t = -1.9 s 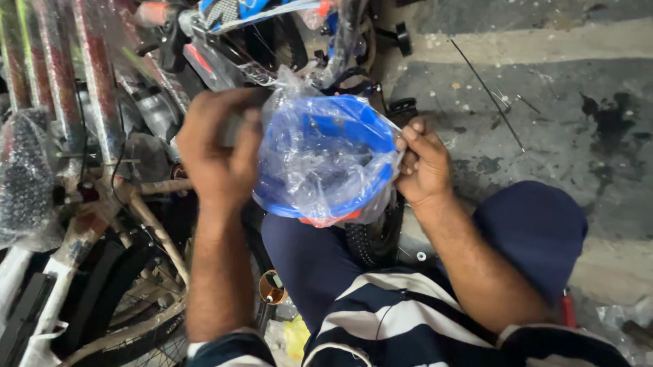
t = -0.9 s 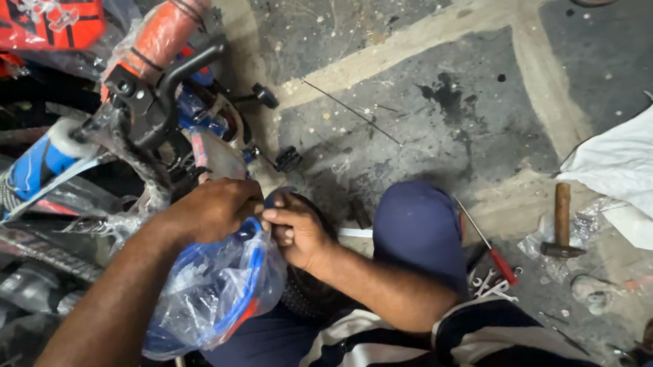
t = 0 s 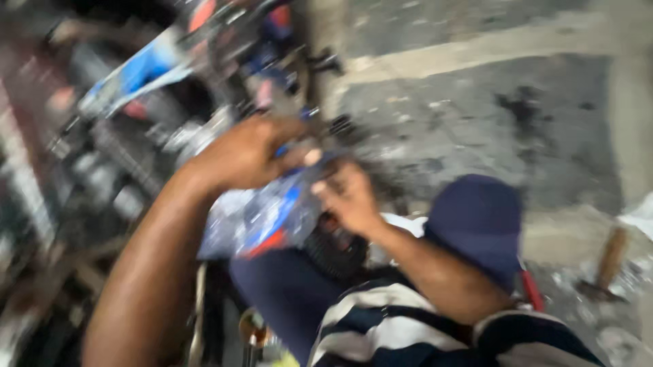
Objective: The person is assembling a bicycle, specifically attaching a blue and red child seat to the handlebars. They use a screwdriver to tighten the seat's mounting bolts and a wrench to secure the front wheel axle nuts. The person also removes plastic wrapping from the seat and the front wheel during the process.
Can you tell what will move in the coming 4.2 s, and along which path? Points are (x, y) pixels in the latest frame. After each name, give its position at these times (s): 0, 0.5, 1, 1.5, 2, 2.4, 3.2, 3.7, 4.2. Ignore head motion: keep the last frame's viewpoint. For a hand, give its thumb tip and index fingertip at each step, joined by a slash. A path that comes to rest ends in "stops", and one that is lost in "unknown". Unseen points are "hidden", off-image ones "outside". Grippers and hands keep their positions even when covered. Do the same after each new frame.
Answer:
blue child's bicycle with basket: (265, 153) (229, 175) (232, 181) (236, 184) (272, 173) (298, 165) (340, 144) (327, 121) (323, 123)
clear plastic basket wrapping: (260, 209) (267, 196) (277, 194) (276, 198) (324, 144) stops
left hand: (312, 160)/(312, 142) (236, 227)/(236, 178) (242, 220)/(246, 186) (238, 225)/(230, 188) (228, 242)/(218, 228) (347, 251)/(313, 225) (361, 225)/(330, 212) (376, 237)/(343, 225) (385, 234)/(347, 227)
right hand: (319, 185)/(323, 172) (296, 212)/(283, 177) (279, 262)/(270, 221) (284, 258)/(277, 218) (365, 180)/(366, 164) (365, 195)/(370, 184) (375, 246)/(369, 223) (371, 148)/(367, 138) (353, 158)/(350, 149)

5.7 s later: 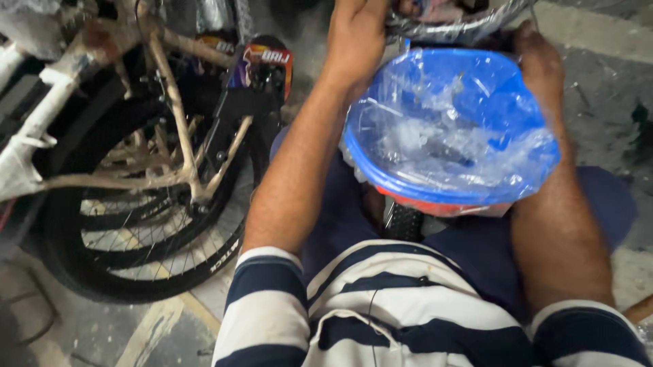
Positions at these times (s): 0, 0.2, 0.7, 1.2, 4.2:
blue child's bicycle with basket: (444, 102) (438, 106) (482, 114) (536, 95) (396, 96)
left hand: outside outside outside outside (386, 83)/(397, 92)
right hand: (531, 38)/(509, 31) outside (633, 17)/(644, 5) outside (467, 130)/(471, 130)

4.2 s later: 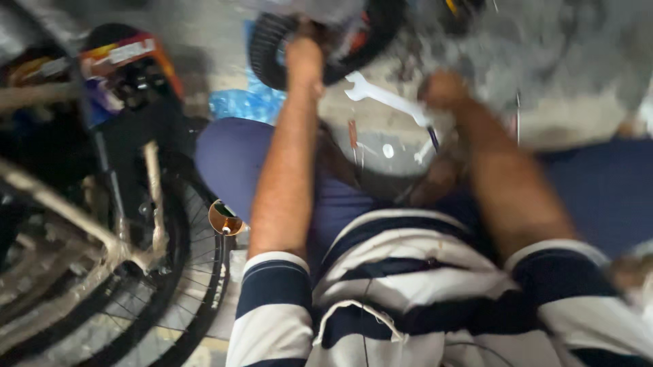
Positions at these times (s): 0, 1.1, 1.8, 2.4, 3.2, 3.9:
blue child's bicycle with basket: (326, 31) outside (352, 4) (322, 45) (353, 14) outside
left hand: (304, 19)/(324, 21) (316, 14)/(325, 13) (330, 34)/(331, 27) (331, 27)/(334, 31) (330, 34)/(334, 29) (344, 45)/(343, 36)
right hand: (435, 23)/(438, 17) (392, 135)/(398, 135) (396, 118)/(403, 110) (424, 124)/(434, 115) (392, 147)/(394, 147) (403, 124)/(401, 119)

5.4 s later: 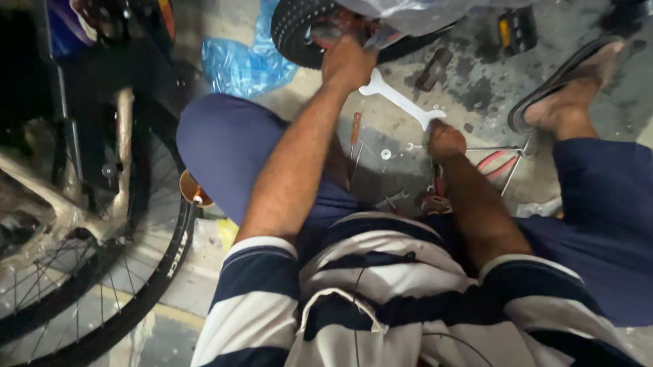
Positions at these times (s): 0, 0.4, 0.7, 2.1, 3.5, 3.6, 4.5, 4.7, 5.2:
blue child's bicycle with basket: (377, 22) (396, 15) outside outside (553, 169) (553, 237) (506, 184) (508, 187) (521, 178)
small steel wrench: (417, 147) (416, 145) (404, 143) (432, 39) (521, 236) (504, 239) (474, 245) (472, 251) (540, 331)
dark-handled socket wrench: (437, 163) (469, 152) (469, 152) hidden hidden hidden hidden hidden hidden
left hand: (371, 53)/(362, 53) (368, 48)/(360, 34) (363, 53)/(359, 33) outside outside outside/(394, 334) (380, 227)/(425, 191) (376, 228)/(427, 197) (368, 221)/(431, 195)
right hand: (434, 142)/(437, 132) (418, 143)/(418, 139) (405, 149)/(402, 144) (424, 38)/(427, 45) (470, 229)/(449, 208) (454, 241)/(435, 216) (484, 255)/(455, 231) (488, 261)/(462, 241) (536, 325)/(536, 283)

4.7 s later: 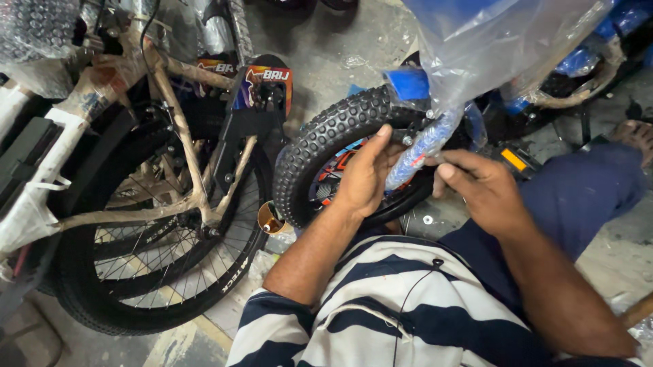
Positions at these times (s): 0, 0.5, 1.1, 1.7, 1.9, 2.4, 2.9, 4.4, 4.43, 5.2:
blue child's bicycle with basket: (449, 114) (457, 114) (464, 122) (462, 120) (461, 122) (461, 120) (462, 118) (454, 120) stops
small steel wrench: (435, 159) (468, 188) (432, 172) (412, 184) (416, 181) (418, 175) (474, 139) (484, 139) (491, 135) (479, 137)
left hand: (383, 129)/(413, 132) (380, 135)/(416, 136) (398, 136)/(422, 141) (399, 136)/(415, 163) (402, 137)/(411, 161) (392, 139)/(418, 148) (376, 145)/(410, 146) (389, 139)/(422, 146) (390, 139)/(422, 147) (405, 146)/(411, 147)
right hand: (445, 170)/(432, 163) (466, 187)/(466, 163) (441, 181)/(425, 186) (421, 184)/(404, 184) (419, 183)/(404, 183) (422, 181)/(409, 183) (431, 148)/(473, 116) (441, 153)/(467, 146) (438, 149)/(470, 137) (405, 133)/(470, 97)

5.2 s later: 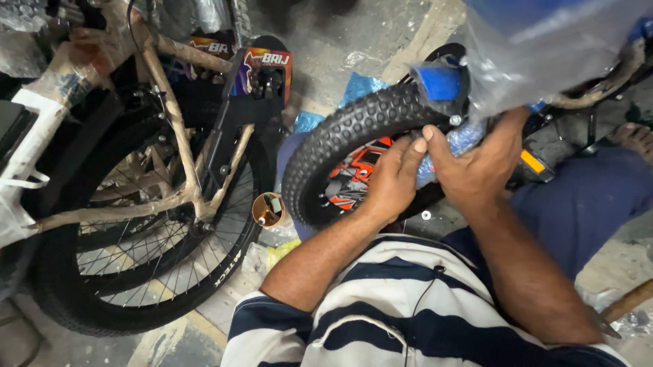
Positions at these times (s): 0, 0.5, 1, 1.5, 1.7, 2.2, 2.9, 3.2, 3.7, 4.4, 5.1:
blue child's bicycle with basket: (474, 117) (481, 110) (481, 110) (478, 106) (478, 105) (476, 103) (490, 112) (507, 103) (526, 95) (501, 128) (499, 133)
small steel wrench: (507, 136) (499, 137) (454, 143) (441, 135) (439, 135) (434, 136) (495, 166) (516, 150) (537, 141) (505, 184) (501, 178)
left hand: (422, 142)/(426, 142) (400, 128)/(436, 138) (415, 123)/(439, 128) (414, 125)/(434, 129) (413, 125)/(434, 130) (413, 124)/(433, 139) (375, 140)/(336, 87) (336, 153)/(303, 122) (283, 218)/(269, 202) (424, 163)/(431, 155) (430, 142)/(449, 147)
right hand: (425, 129)/(502, 92) (509, 145)/(497, 136) (483, 157)/(470, 139) (462, 157)/(452, 134) (463, 152)/(461, 131) (453, 136)/(469, 145) (471, 146)/(466, 147) (490, 122)/(467, 133) (516, 114)/(486, 125) (488, 152)/(465, 155) (504, 182)/(497, 175)

